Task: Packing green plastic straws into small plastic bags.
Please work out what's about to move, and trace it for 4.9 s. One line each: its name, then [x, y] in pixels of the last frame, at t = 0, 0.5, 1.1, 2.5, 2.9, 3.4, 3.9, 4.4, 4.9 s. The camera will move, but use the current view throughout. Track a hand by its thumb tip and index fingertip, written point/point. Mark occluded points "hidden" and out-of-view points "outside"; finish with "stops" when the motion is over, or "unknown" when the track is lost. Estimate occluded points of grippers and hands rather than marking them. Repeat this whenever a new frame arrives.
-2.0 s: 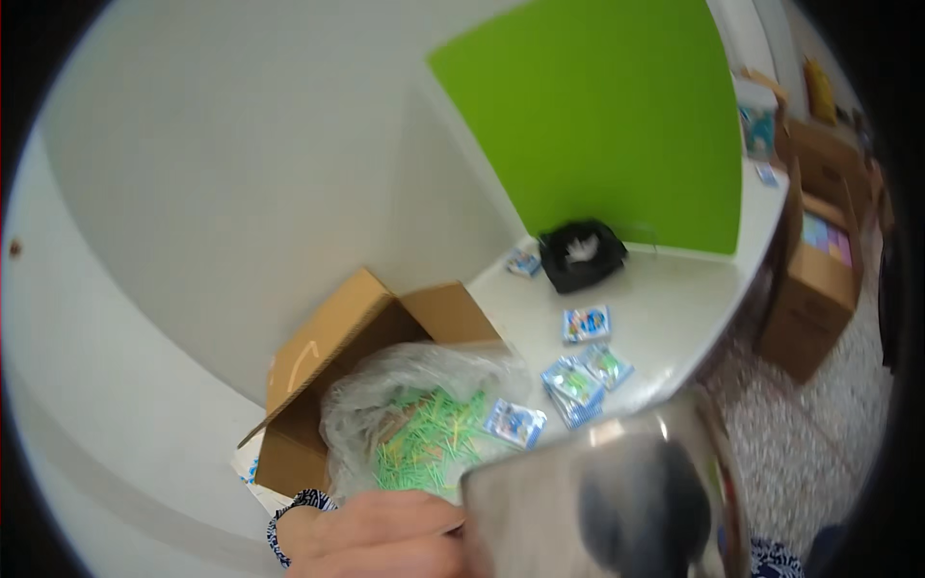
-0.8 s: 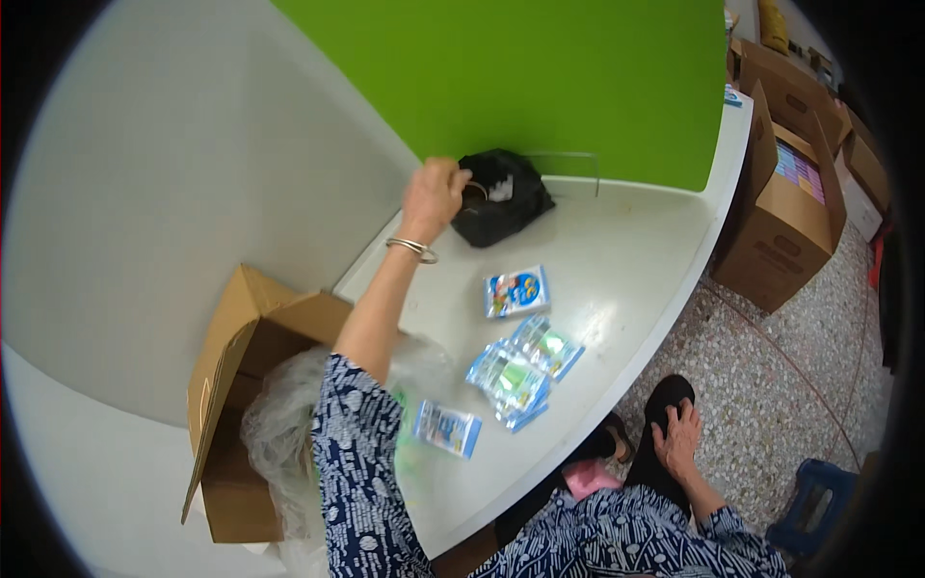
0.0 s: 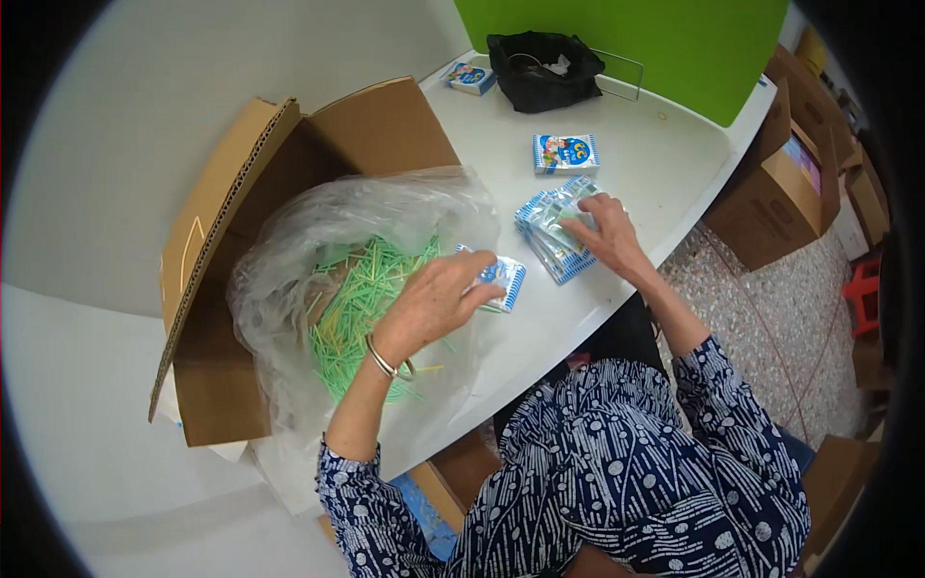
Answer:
stack of filled blue straw packets: [552, 236] [552, 236] [553, 229] [570, 245] [572, 260] [580, 256] [560, 265] [403, 567] [441, 543]
single filled blue straw packet: [581, 199] [581, 199] [607, 211] hidden hidden hidden hidden hidden hidden
left hand: [498, 293]/[491, 263] [556, 251]/[525, 241] [555, 241]/[505, 221] [583, 250]/[545, 227] [590, 289]/[539, 243] [591, 289]/[551, 219] [579, 291]/[536, 252] [408, 558]/[385, 565] [433, 513]/[415, 523]
right hand: [571, 221]/[582, 209] [605, 184]/[614, 178] [608, 213]/[614, 209] [582, 225]/[571, 203] [581, 286]/[575, 222] [584, 294]/[572, 227] [646, 193]/[605, 184] [613, 230]/[589, 196] [606, 218]/[594, 185]

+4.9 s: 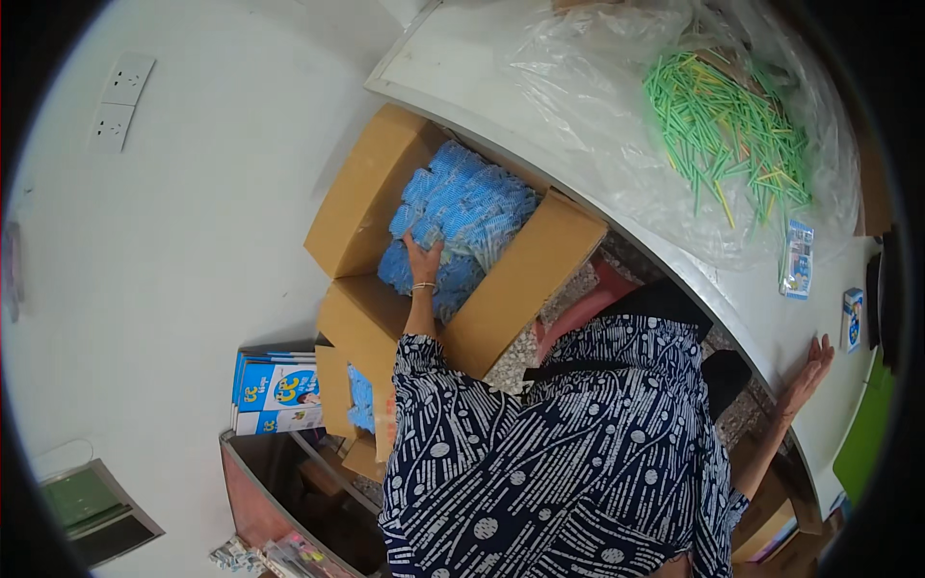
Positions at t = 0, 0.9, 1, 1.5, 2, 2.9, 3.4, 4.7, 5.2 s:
small blue and clear plastic bag: hidden [784, 247] [785, 250] [786, 307] [789, 309] [771, 291] [773, 293] [786, 302] [784, 229]
small bunch of green straws: hidden hidden hidden hidden hidden hidden hidden [731, 84] [715, 127]
left hand: [444, 239]/[415, 223] [464, 177]/[445, 150] [488, 177]/[473, 150] [811, 272]/[816, 254] [804, 273]/[807, 262] [753, 115]/[749, 81] [716, 132]/[720, 91] [721, 97]/[715, 77] [736, 114]/[732, 120]
right hand: [820, 363]/[833, 344] [787, 261]/[797, 266] [787, 258]/[796, 262] [802, 301]/[804, 292] [803, 302]/[801, 297] [783, 291]/[774, 302] [785, 292]/[774, 300] [801, 287]/[789, 291] [791, 242]/[781, 242]

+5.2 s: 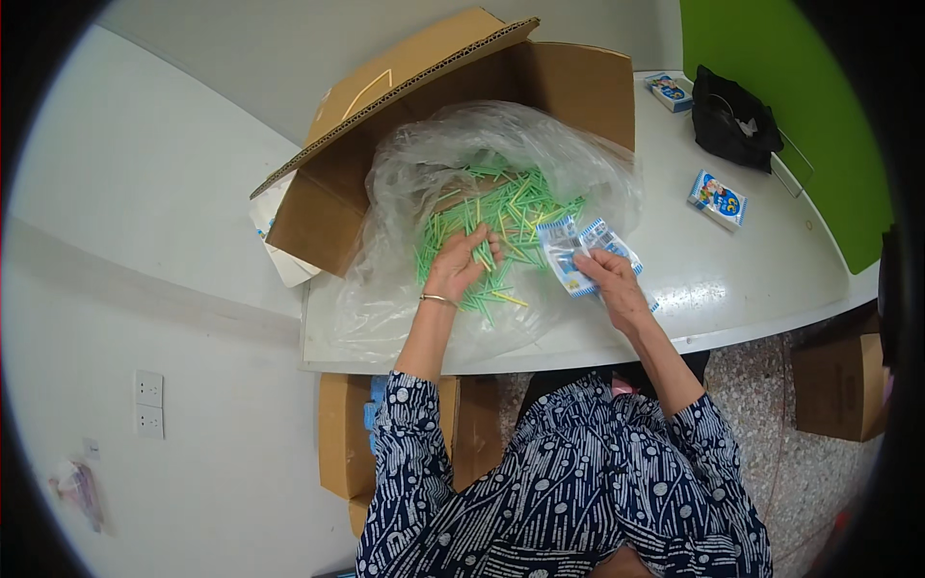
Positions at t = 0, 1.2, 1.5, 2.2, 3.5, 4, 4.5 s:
small blue and clear plastic bag: [568, 257] [539, 212] [538, 239] [558, 265] [560, 291] [560, 322] [554, 327]
small bunch of green straws: [481, 249] [488, 227] [495, 230] [512, 227] [558, 292] [560, 327] [556, 330]
left hand: [485, 225]/[490, 229] [490, 208]/[497, 205] [469, 198]/[483, 200] [509, 200]/[537, 209] [567, 270]/[561, 233] [558, 307]/[552, 281] [576, 284]/[572, 261]
right hand: [578, 259]/[575, 268] [548, 217]/[540, 213] [552, 238]/[548, 244] [562, 266]/[558, 275] [558, 294]/[567, 302] [612, 253]/[624, 242] [628, 274]/[643, 259]

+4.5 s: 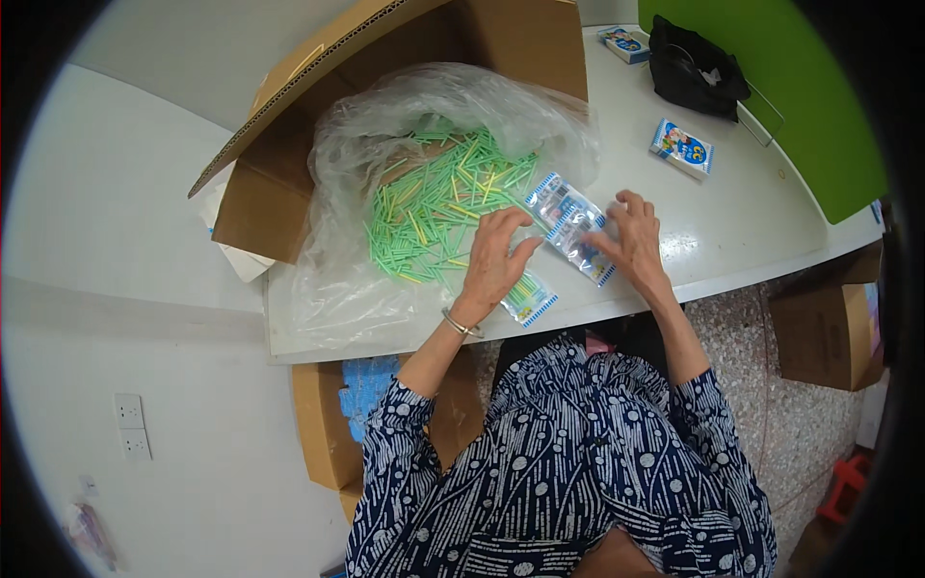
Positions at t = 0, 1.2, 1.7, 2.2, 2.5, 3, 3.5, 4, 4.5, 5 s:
small blue and clear plastic bag: [585, 247] [524, 267] [541, 262] [537, 221] [479, 175] [483, 170] [498, 206] [510, 227] [496, 224] [489, 220]
small bunch of green straws: hidden hidden hidden [410, 170] [435, 184] [448, 175] [418, 172] [457, 178] [482, 209] [488, 228]
left hand: [538, 243]/[531, 220] [448, 215]/[428, 195] [433, 199]/[420, 187] [422, 180]/[415, 174] [444, 167]/[452, 166] [466, 171]/[470, 170] [403, 146]/[424, 151] [453, 156]/[476, 165] [458, 179]/[475, 168] [489, 204]/[485, 174]
right hand: [594, 229]/[609, 213] [543, 257]/[565, 264] [558, 252]/[577, 262] [546, 217]/[550, 235] [490, 177]/[477, 177] [488, 174]/[477, 175] [512, 202]/[509, 210] [518, 222]/[508, 230] [504, 220]/[493, 222] [496, 217]/[489, 224]

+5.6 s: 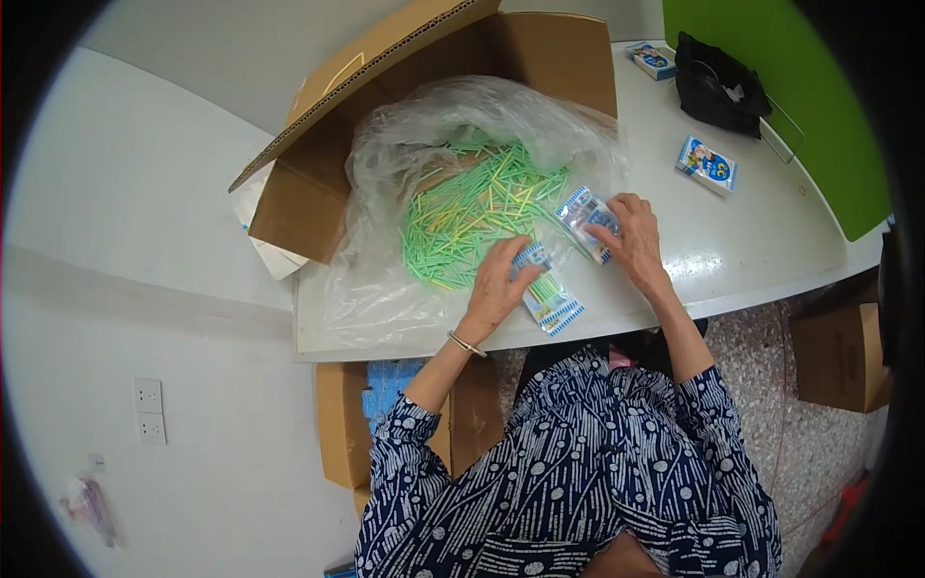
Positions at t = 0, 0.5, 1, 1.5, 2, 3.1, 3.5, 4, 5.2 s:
small blue and clear plastic bag: [590, 224] [592, 222] [592, 227] [590, 229] [593, 231] [545, 232] [549, 229] [554, 240] [609, 248]
small bunch of green straws: hidden hidden hidden [457, 173] [472, 212] [494, 199] [498, 208] [491, 208] [528, 240]
left hand: [535, 265]/[527, 236] [493, 222]/[467, 186] [490, 198]/[473, 178] [460, 190]/[446, 181] [484, 208]/[488, 209] [483, 177]/[495, 184] [475, 184]/[487, 191] [468, 181]/[482, 188] [518, 243]/[522, 233]
right hand: [593, 227]/[606, 207] [610, 220]/[612, 204] [615, 223]/[613, 211] [610, 220]/[612, 219] [609, 224]/[611, 219] [553, 226]/[558, 240] [551, 229]/[563, 241] [563, 227]/[571, 239] [615, 238]/[612, 248]

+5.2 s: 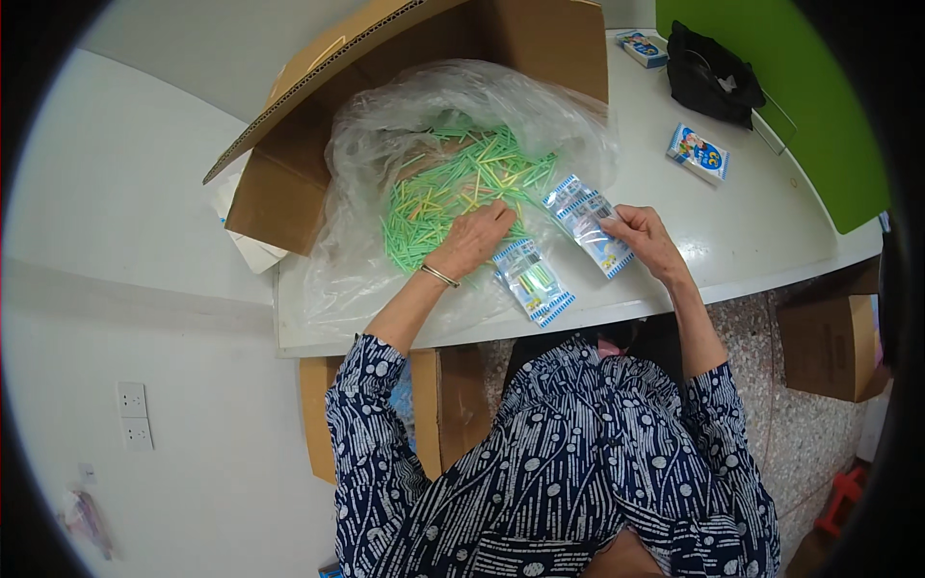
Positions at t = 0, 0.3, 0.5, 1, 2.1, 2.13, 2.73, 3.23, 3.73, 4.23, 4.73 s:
small blue and clear plastic bag: [598, 236] [593, 238] [593, 237] [504, 191] [504, 189] [503, 193] [514, 218] [514, 219] [525, 242] [528, 252] [533, 259]
small bunch of green straws: [513, 227] [510, 219] [497, 212] [463, 194] [457, 201] [455, 201] [467, 191] [448, 187] [463, 189] [481, 201] [491, 221]
left hand: [503, 231]/[507, 220] [497, 216]/[503, 208] [488, 210]/[491, 195] [452, 172]/[459, 169] [436, 176]/[447, 179] [437, 174]/[447, 178] [495, 197]/[492, 186] [465, 182]/[470, 188] [448, 158]/[477, 169] [469, 174]/[495, 183] [488, 194]/[506, 203]
right hand: [604, 225]/[601, 235] [600, 228]/[595, 237] [598, 226]/[599, 240] [509, 183]/[495, 183] [510, 187]/[503, 185] [510, 190]/[503, 188] [513, 212]/[510, 215] [520, 213]/[526, 225] [530, 235]/[530, 246] [534, 245]/[529, 252] [539, 250]/[536, 258]

